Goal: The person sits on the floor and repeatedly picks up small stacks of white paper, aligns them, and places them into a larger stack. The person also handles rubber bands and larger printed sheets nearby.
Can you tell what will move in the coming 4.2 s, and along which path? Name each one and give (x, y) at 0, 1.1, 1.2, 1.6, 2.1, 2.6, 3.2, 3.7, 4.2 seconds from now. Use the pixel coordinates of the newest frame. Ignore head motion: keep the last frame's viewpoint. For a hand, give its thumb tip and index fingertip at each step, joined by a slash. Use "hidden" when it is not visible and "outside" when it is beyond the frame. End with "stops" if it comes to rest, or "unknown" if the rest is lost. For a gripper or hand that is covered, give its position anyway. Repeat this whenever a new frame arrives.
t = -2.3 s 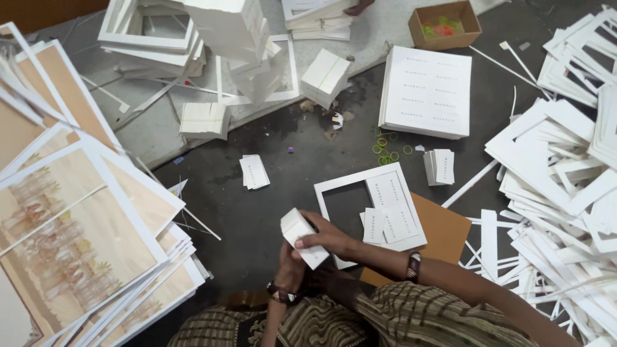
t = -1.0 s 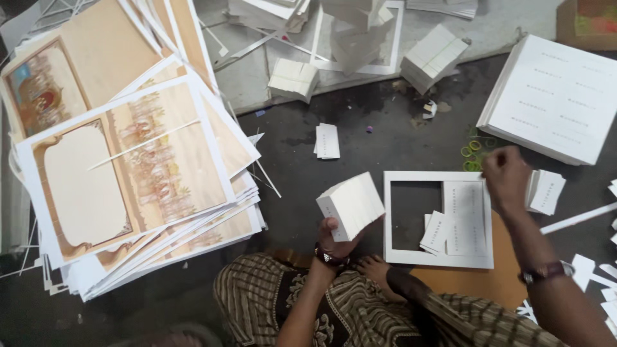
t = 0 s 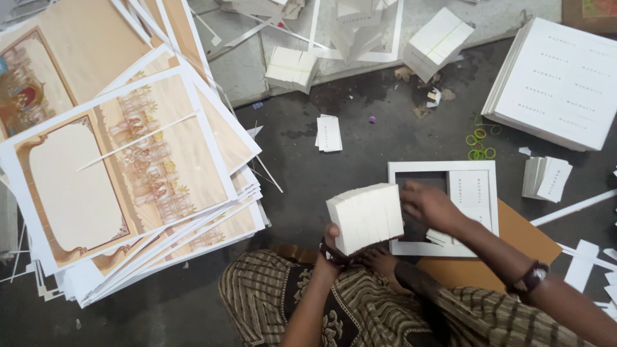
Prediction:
thick stack of white cards: (365, 218) (310, 110) (289, 71) (294, 57) (288, 63) stops
white die-cut paper frame: (443, 209) (443, 209) (443, 209) (443, 209) (439, 211) (437, 210) (439, 213) (431, 208) (418, 199)
block of printed white cards: (470, 200) (470, 200) (470, 200) (470, 200) (467, 209) (465, 209) (467, 213) (461, 207) (447, 198)
few loose white cards: (440, 236) (440, 236) (440, 236) (440, 236) (440, 236) (437, 221) (438, 225) (432, 220) (404, 200)
green rubber band: (393, 210) hidden hidden hidden (287, 60) stops
left hand: (343, 232)/(366, 215) (331, 131)/(291, 102) (312, 95)/(265, 71) (314, 78)/(266, 45) (406, 223)/(400, 217) (436, 225)/(416, 212) (438, 228)/(418, 216) (429, 222)/(416, 216) (401, 205)/(392, 199)
right hand: (405, 204)/(400, 197) (419, 178)/(410, 174) (421, 184)/(414, 184) (445, 191)/(437, 189) (482, 212)/(495, 205) (465, 220)/(472, 208) (469, 221)/(480, 216) (461, 213)/(467, 203) (451, 196)/(455, 192)

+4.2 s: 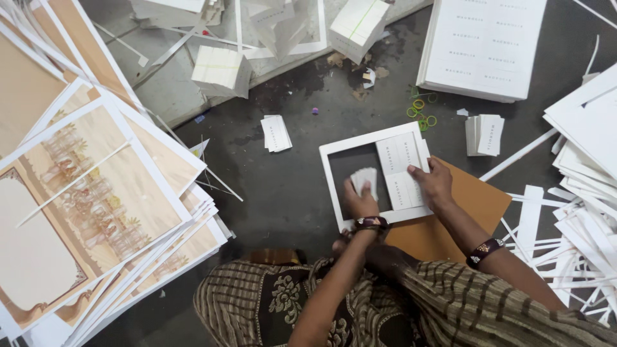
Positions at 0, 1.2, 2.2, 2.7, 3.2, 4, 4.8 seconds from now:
white die-cut paper frame: (376, 177) (377, 175) (374, 176) (465, 110) hidden hidden hidden
block of printed white cards: (402, 171) (401, 169) (402, 177) (318, 154) (360, 175) (348, 188) (346, 173)
few loose white cards: (364, 181) (270, 129) stops
left hand: (367, 185)/(358, 181) (376, 169)/(364, 165) (399, 177)/(389, 164) (312, 154)/(309, 143) (363, 174)/(354, 159) (341, 163)/(330, 153) (338, 184)/(327, 158)
right hand: (410, 167)/(414, 162) (412, 159)/(411, 165) (418, 152)/(407, 162) (349, 224)/(352, 208) (425, 147)/(416, 128) (355, 181)/(358, 170) (356, 183)/(356, 148)

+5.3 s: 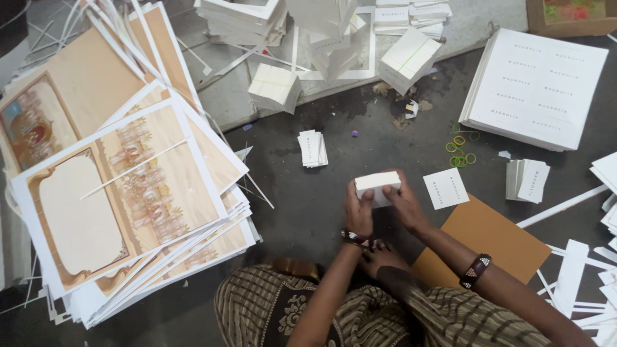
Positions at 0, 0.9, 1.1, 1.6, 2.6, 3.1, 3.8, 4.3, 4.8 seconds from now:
block of printed white cards: (378, 187) (346, 168) (355, 176) (362, 195) (305, 141) (306, 148) (301, 149) (304, 148) (308, 145)
left hand: (369, 190)/(364, 180) (295, 155)/(328, 158) (316, 159)/(335, 173) (342, 175)/(368, 173) (307, 122)/(308, 128) (305, 122)/(307, 140) (302, 126)/(308, 137) (308, 128)/(307, 135) (312, 124)/(311, 131)
right hand: (386, 186)/(382, 176) (376, 126)/(363, 148) (384, 138)/(366, 154) (363, 179)/(363, 174) (434, 197)/(467, 180) (431, 199)/(461, 177) (445, 194)/(457, 176) (454, 188)/(457, 191) (429, 198)/(449, 189)

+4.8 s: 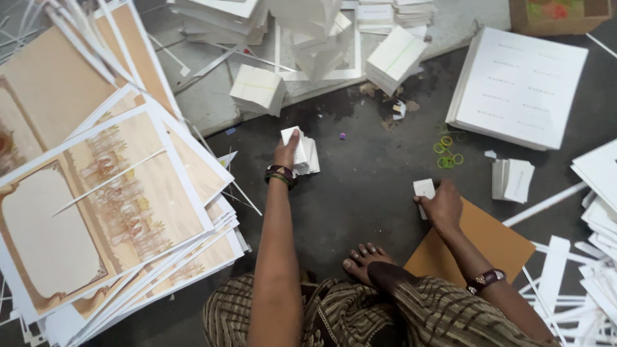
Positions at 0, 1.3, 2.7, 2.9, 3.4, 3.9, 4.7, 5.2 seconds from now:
block of printed white cards: (294, 147) (298, 160) (344, 202) (340, 205) (349, 199) (352, 199) (353, 196) (379, 142)
small pile of white cards: (310, 157) (296, 160) hidden hidden hidden hidden hidden hidden
left hand: (298, 125)/(297, 132) (273, 146)/(295, 139) (332, 186)/(325, 170) (334, 186)/(323, 170) (341, 192)/(331, 176) (330, 194)/(328, 175) (297, 206)/(293, 193) (308, 205)/(299, 196)
right hand: (416, 196)/(435, 187) (288, 166)/(301, 155) (351, 219)/(333, 177) (348, 221)/(331, 180) (353, 212)/(357, 167) (359, 202)/(364, 167) (354, 218)/(356, 172) (367, 132)/(366, 135)

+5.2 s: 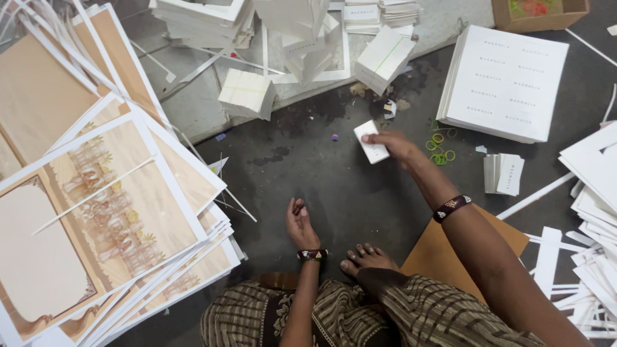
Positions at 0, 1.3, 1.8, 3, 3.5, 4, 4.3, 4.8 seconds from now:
block of printed white cards: (371, 142) (377, 142) (377, 142) (377, 142) (357, 151) (359, 188) (365, 192) (367, 191)
uneven stack of white cards: (503, 174) (499, 173) (492, 150) (380, 138) hidden hidden hidden hidden
left hand: (303, 209)/(293, 199) (315, 209)/(303, 199) (316, 209)/(305, 198) (364, 126)/(370, 129) (338, 143)/(352, 133) (348, 178)/(338, 159) (362, 180)/(345, 160) (351, 186)/(338, 161)
right hand: (359, 132)/(358, 136) (349, 273)/(345, 259) (350, 273)/(345, 259) (371, 126)/(365, 136) (347, 157)/(347, 143) (369, 214)/(355, 167) (365, 216)/(359, 167) (379, 184)/(379, 154)

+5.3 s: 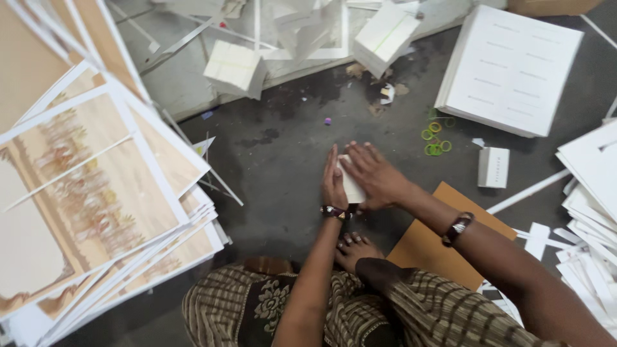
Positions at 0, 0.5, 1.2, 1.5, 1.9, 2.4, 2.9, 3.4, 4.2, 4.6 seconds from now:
block of printed white cards: (351, 180) (340, 173) (358, 183) (332, 187) (332, 184) (318, 203) (313, 218) (281, 168) (235, 47) (221, 58)
green rubber band: hidden hidden hidden (424, 114) (389, 143) (351, 177) (331, 156) (309, 188) hidden hidden
left hand: (336, 168)/(334, 146) (332, 201)/(313, 178) (364, 211)/(364, 182) (334, 211)/(338, 188) (323, 209)/(340, 185) (303, 229)/(324, 188) (298, 256)/(313, 202) (301, 206)/(252, 147) (256, 71)/(192, 29) (247, 81)/(189, 56)
right hand: (358, 206)/(344, 154) (340, 200)/(349, 143) (385, 172)/(383, 145) (423, 109)/(427, 112) (393, 141)/(388, 144) (353, 178)/(352, 179) (336, 151)/(333, 154) (338, 231)/(318, 224) (393, 172)/(387, 172) (439, 149)/(434, 144)

